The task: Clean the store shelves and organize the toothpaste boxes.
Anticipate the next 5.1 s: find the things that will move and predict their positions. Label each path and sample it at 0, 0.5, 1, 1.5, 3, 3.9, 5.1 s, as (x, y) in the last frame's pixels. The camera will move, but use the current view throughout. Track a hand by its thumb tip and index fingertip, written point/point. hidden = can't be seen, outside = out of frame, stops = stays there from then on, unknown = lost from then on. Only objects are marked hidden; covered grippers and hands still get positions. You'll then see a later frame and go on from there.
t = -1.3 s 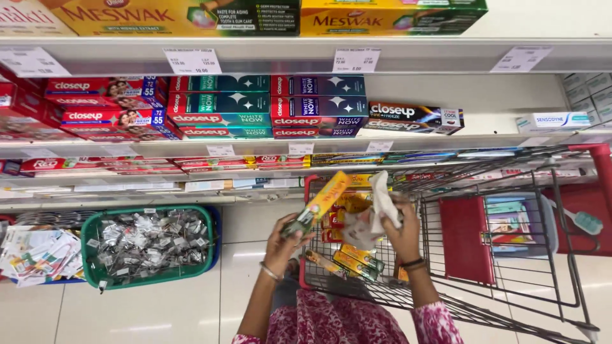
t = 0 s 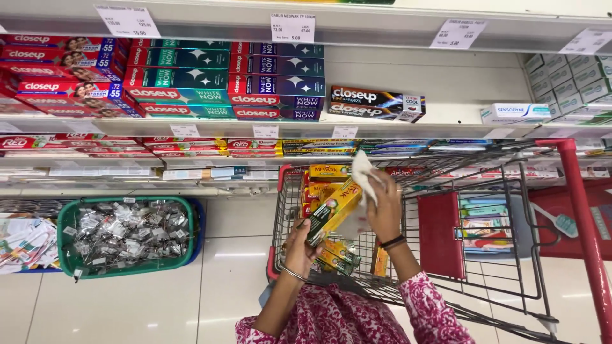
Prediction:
yellow Meswak toothpaste box: (332, 212) (335, 200) (340, 191) (334, 197) (342, 209) (339, 224) (334, 213)
white cleaning cloth: (361, 189) (360, 193) (317, 225) (314, 224) (375, 185) (362, 193) (355, 190)
left hand: (304, 218)/(315, 219) (319, 224)/(317, 218) (325, 240)/(311, 212) (315, 240)/(306, 215) (314, 228)/(328, 220) (329, 233)/(333, 221) (346, 246)/(339, 220)
right hand: (365, 197)/(359, 178) (361, 205)/(355, 188) (333, 239)/(324, 222) (332, 232)/(321, 215) (380, 180)/(382, 169) (367, 196)/(367, 181) (357, 188)/(354, 176)

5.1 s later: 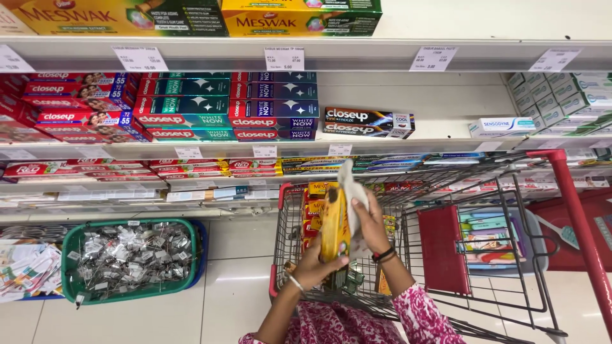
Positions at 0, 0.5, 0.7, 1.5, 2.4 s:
yellow Meswak toothpaste box: (334, 225) (329, 236) (326, 237) (318, 228) (292, 220)
white cleaning cloth: (353, 203) (340, 233) (335, 235) (348, 256) (340, 206)
left hand: (346, 257)/(339, 232) (327, 249)/(327, 224) (328, 248)/(324, 227) (301, 230)/(287, 216) (274, 225)/(261, 224)
right hand: (356, 201)/(352, 189) (331, 227)/(331, 216) (331, 230)/(332, 219) (368, 227)/(358, 234) (338, 200)/(336, 185)

